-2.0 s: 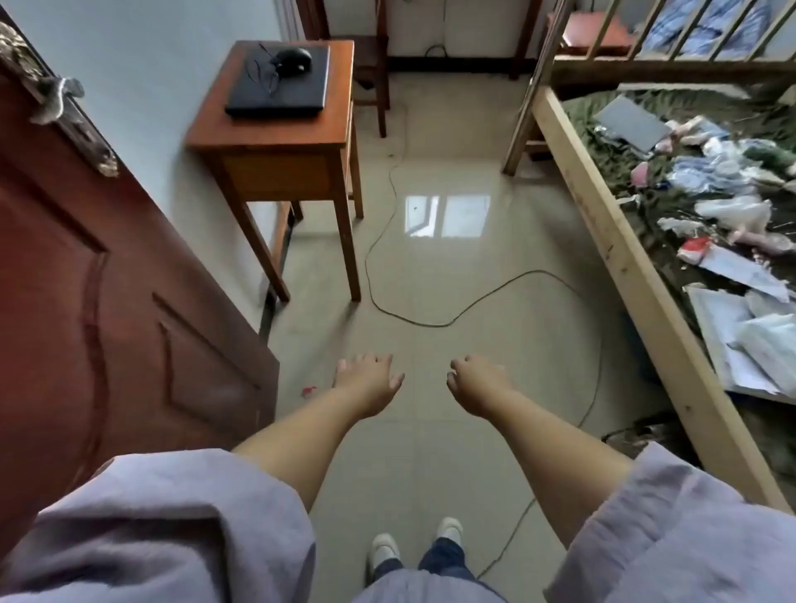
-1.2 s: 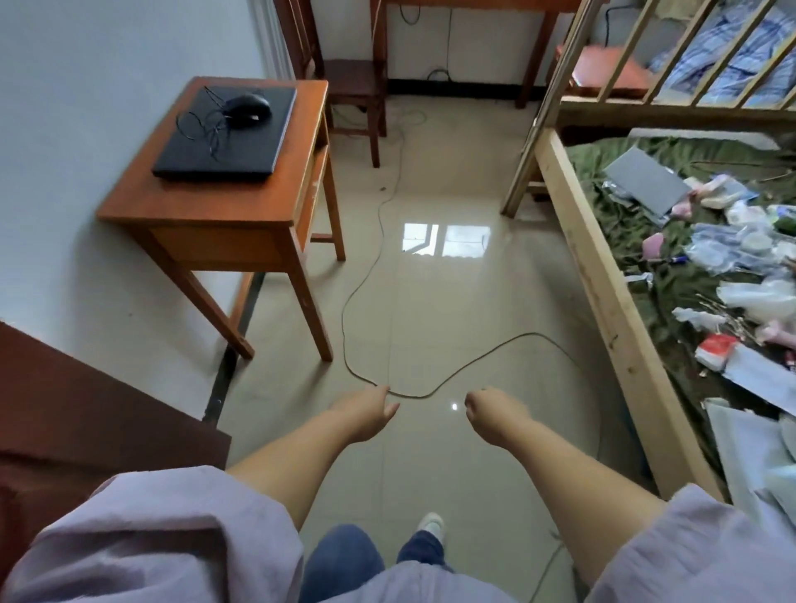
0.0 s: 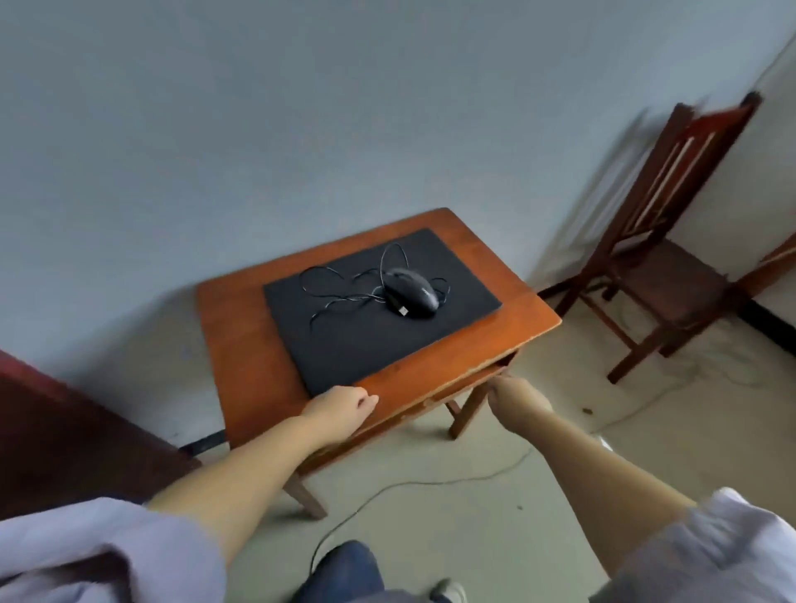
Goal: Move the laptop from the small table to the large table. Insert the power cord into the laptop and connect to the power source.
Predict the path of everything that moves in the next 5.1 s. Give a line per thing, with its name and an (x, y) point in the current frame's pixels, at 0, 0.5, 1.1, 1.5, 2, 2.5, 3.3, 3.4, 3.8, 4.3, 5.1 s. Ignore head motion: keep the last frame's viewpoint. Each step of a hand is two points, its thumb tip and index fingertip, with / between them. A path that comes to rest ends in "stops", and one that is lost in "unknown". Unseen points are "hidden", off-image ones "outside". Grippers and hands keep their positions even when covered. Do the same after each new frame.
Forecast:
black laptop: (379, 311) (379, 311) (383, 320) (419, 312) (653, 354) outside outside outside outside outside outside
left hand: (375, 395)/(356, 419) (281, 327)/(289, 352) (275, 308)/(264, 332) (318, 274)/(311, 302) (584, 261)/(558, 277) outside/(785, 314) outside outside outside outside outside
right hand: (498, 392)/(490, 396) (478, 279)/(474, 287) (449, 255)/(464, 271) (502, 259)/(508, 281) outside/(783, 409) outside outside outside outside outside outside

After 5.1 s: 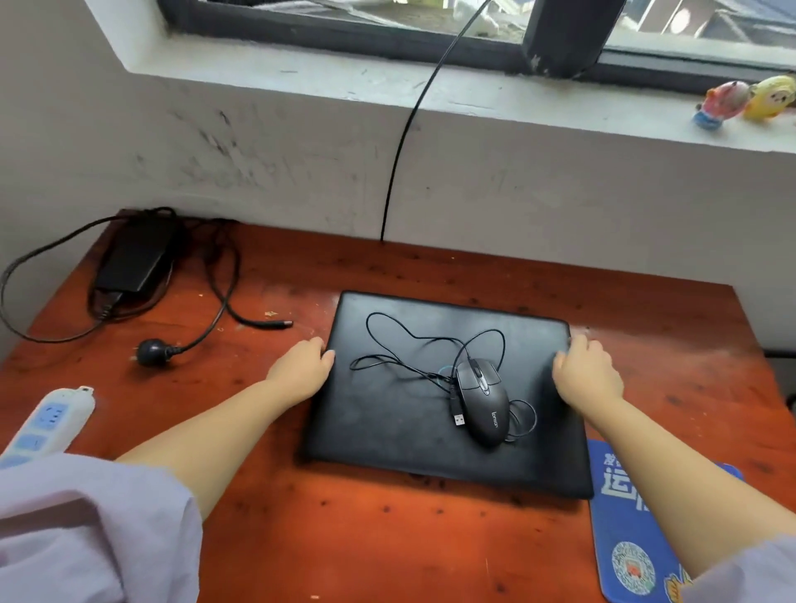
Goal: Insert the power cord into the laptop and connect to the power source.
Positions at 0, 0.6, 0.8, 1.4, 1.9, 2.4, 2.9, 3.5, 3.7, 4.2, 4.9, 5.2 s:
black laptop: (450, 390) (447, 387) (447, 387) (429, 374) (406, 362) (403, 357) (226, 464) stops
black power cord with adapter: (139, 255) (137, 255) (135, 255) (133, 247) (129, 246) (135, 249) (120, 251) (108, 259) (94, 264) (52, 275) (51, 285) (48, 288)
left hand: (328, 349)/(319, 353) (268, 326)/(272, 316) (291, 311)/(291, 308) (309, 295)/(312, 295) (313, 295)/(314, 297) (323, 310)/(321, 305) (281, 328)/(288, 314) (84, 435)/(51, 407) (83, 430)/(42, 415) (81, 431)/(42, 417) (74, 427)/(42, 421) (74, 427)/(42, 420)
right hand: (563, 355)/(576, 351) (356, 282)/(366, 286) (342, 286)/(359, 294) (350, 267)/(367, 292) (348, 267)/(363, 290) (347, 286)/(360, 305) (342, 295)/(343, 289) (142, 341)/(153, 344) (121, 349)/(116, 346) (50, 389)/(30, 389) (23, 402)/(12, 403) (30, 408)/(16, 408)

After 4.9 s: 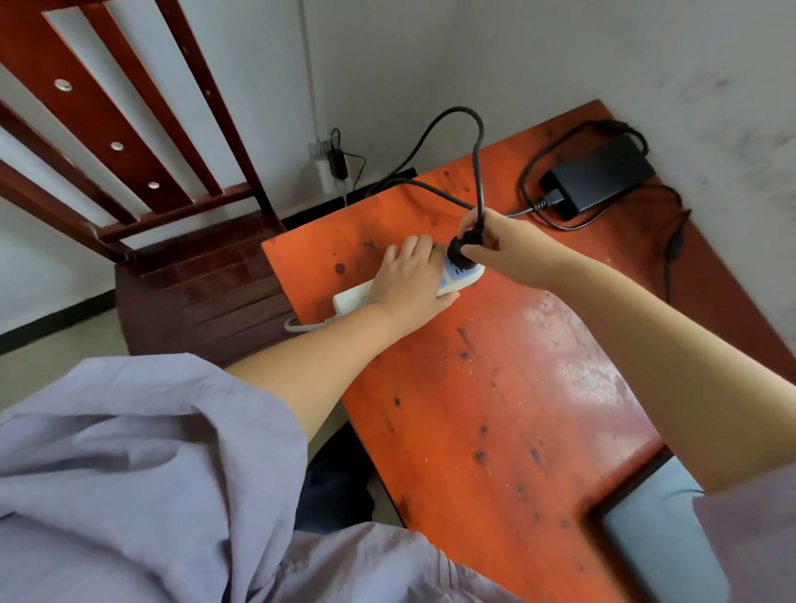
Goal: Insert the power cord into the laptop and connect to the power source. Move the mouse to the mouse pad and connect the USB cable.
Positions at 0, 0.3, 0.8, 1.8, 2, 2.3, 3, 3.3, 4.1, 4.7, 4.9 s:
black power cord with adapter: (597, 175) (595, 177) (595, 178) (601, 179) (600, 180) (599, 181) (597, 180) (597, 181) (716, 396) stops
left hand: (455, 286)/(435, 254) (454, 286)/(435, 253) (454, 287)/(439, 251) (453, 287)/(433, 255) (454, 286)/(437, 250) (454, 285)/(437, 246) (455, 284)/(436, 247) (454, 284)/(437, 248) (490, 339)/(494, 312) (746, 580)/outside (756, 595)/(784, 551)
right hand: (467, 245)/(459, 237) (464, 253)/(461, 246) (467, 262)/(465, 250) (452, 240)/(465, 237) (453, 249)/(462, 244) (472, 225)/(471, 225) (458, 234)/(461, 234) (455, 238)/(460, 237) (597, 352)/(603, 327) outside outside

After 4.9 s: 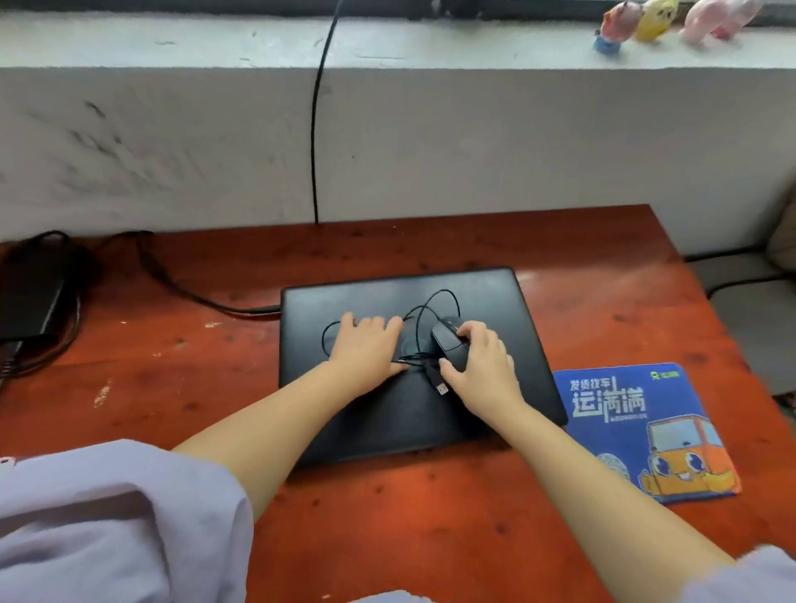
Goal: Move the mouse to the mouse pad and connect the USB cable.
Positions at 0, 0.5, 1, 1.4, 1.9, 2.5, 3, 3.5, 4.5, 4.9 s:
black laptop: (413, 363) (413, 363) (413, 363) (413, 363) (413, 363) (413, 363) (413, 363) (413, 363) (447, 352) (450, 353)
black wired mouse: (455, 348) (666, 362) (674, 421) (690, 434) stops
left hand: (407, 358)/(391, 320) (551, 305)/(544, 291) (625, 308)/(640, 319) (647, 264)/(661, 275) (620, 249)/(617, 242) (658, 329)/(644, 338) (612, 321)/(621, 257) (519, 273)/(494, 266) (530, 226)/(510, 239) (534, 225)/(514, 240)
right hand: (442, 359)/(460, 334) (632, 377)/(653, 351) (643, 433)/(663, 413) (654, 350)/(672, 351) (768, 285)/(758, 246) (792, 242)/(789, 226) outside (717, 244)/(713, 227) (574, 265)/(568, 255) (566, 261)/(554, 254)

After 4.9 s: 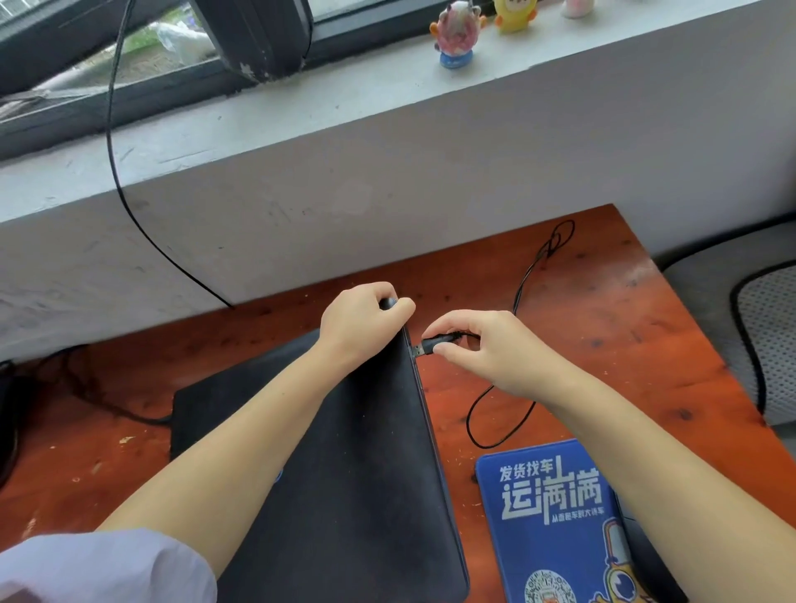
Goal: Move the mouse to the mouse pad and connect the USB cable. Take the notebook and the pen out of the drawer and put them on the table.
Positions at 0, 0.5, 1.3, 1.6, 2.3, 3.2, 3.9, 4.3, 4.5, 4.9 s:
black laptop: (313, 475) (313, 476) (322, 467) (329, 456) (331, 454) (331, 454) hidden hidden hidden hidden
left hand: (401, 300)/(389, 317) (402, 302)/(389, 318) (419, 312)/(404, 327) (423, 324)/(418, 337) (371, 352)/(365, 335) outside outside outside outside outside
right hand: (435, 346)/(420, 338) (434, 344)/(418, 335) (438, 354)/(428, 343) (442, 354)/(434, 343) (485, 357)/(477, 335) outside outside outside outside outside

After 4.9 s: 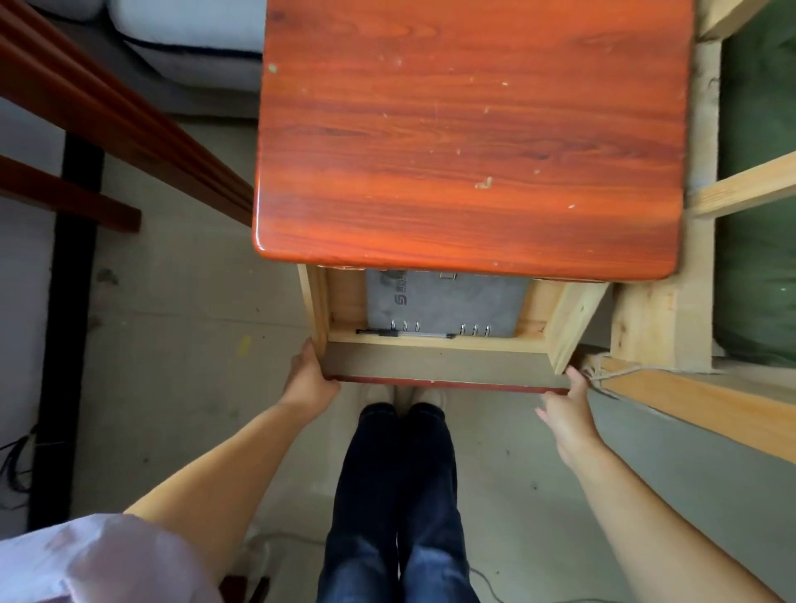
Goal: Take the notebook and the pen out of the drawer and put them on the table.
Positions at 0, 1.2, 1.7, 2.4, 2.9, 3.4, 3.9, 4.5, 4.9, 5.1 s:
wooden drawer: (448, 333) (445, 332) (445, 332) (445, 332) (445, 332) (444, 333) (448, 337) (453, 277) hidden hidden
gray ring-bound notebook: (445, 302) (445, 302) (447, 305) (423, 435) (418, 419) (420, 411) (415, 427) (411, 323) (406, 500) (143, 594)
black pen: (405, 333) (432, 329) (527, 289) (582, 464) (535, 425) (530, 395) (556, 432) (581, 310) hidden hidden
left hand: (331, 380)/(314, 343) (414, 328)/(409, 320) (386, 292)/(363, 279) (387, 432)/(392, 430) (395, 419)/(427, 404) (405, 415)/(427, 399) (389, 430)/(424, 408) (381, 323)/(423, 310) (379, 398)/(378, 371) (7, 430)/(87, 378)
right hand: (545, 394)/(562, 365) (468, 346)/(454, 333) (504, 309)/(517, 308) (545, 431)/(536, 415) (502, 421)/(503, 394) (495, 418)/(493, 386) (515, 427)/(524, 384) (524, 310)/(526, 276) (480, 273)/(443, 305) (300, 364)/(267, 370)

